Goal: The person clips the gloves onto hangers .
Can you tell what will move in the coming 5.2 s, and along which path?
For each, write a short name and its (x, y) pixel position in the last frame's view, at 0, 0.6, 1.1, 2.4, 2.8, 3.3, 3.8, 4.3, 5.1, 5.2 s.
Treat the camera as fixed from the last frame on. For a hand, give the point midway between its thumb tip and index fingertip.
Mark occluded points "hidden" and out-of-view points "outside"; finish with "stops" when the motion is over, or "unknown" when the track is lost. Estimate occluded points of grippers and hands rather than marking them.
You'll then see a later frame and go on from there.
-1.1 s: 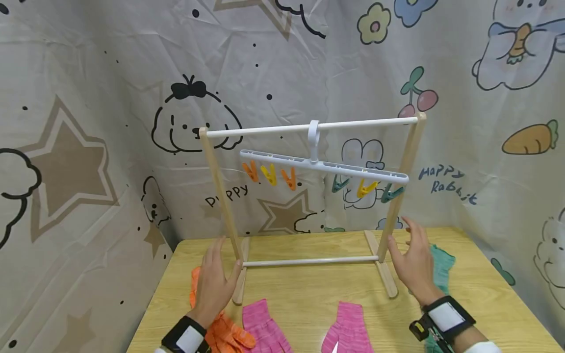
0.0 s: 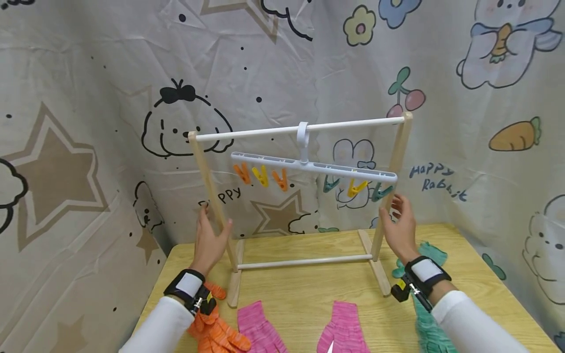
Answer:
left hand: (216, 209) (225, 199) (226, 201) (221, 203) (221, 203) (220, 204) (221, 204) (222, 206) stops

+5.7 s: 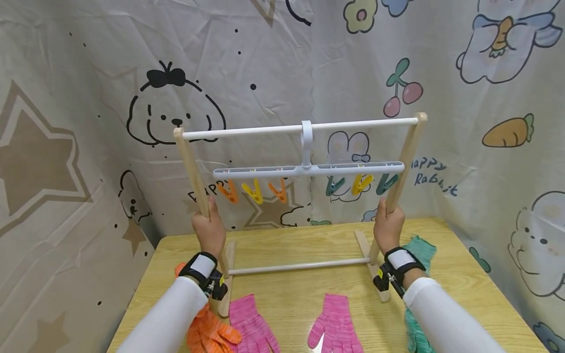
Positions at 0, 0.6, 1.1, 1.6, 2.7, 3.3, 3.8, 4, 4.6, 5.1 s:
left hand: (212, 208) (211, 211) (211, 214) (211, 215) (209, 217) stops

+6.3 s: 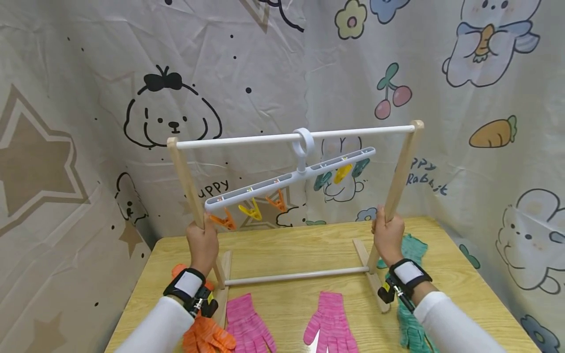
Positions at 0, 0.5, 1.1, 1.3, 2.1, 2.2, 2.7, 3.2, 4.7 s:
left hand: (209, 219) (210, 217) (208, 220) (208, 220) (193, 229) (191, 231) (184, 243) (178, 261) (232, 312)
right hand: (367, 212) (365, 209) (369, 204) (370, 203) (381, 213) (381, 215) (366, 237) (348, 259) (314, 300)

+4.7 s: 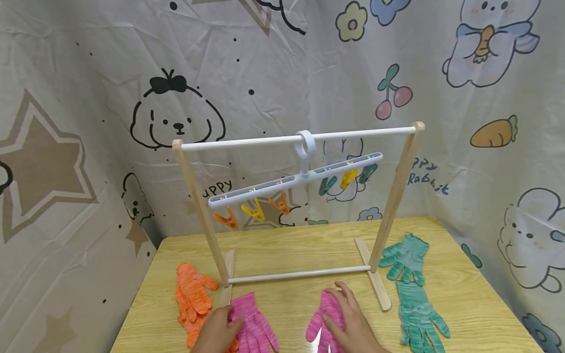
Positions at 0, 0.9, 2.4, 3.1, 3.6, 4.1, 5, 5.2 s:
pink knit glove: (252, 324) (255, 325) (251, 307) (239, 287) (231, 277) (230, 273) stops
left hand: (236, 310) (239, 323) (238, 298) (227, 286) (220, 281) (219, 277) stops
right hand: (316, 297) (307, 308) (306, 297) (280, 276) (259, 257) (238, 230) (217, 216) (216, 212)

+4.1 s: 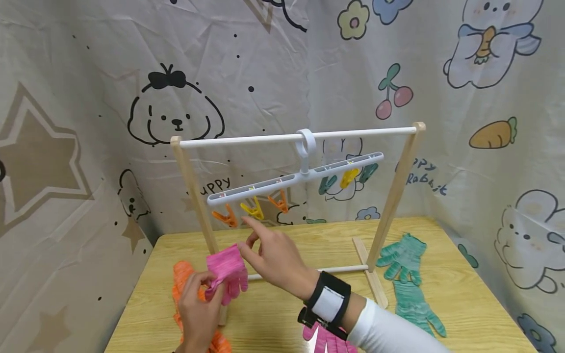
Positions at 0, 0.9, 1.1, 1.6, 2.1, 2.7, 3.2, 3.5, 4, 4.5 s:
right hand: (237, 229) (215, 214) (214, 210) (215, 212) (206, 224) (209, 231) (216, 230) (219, 230) stops

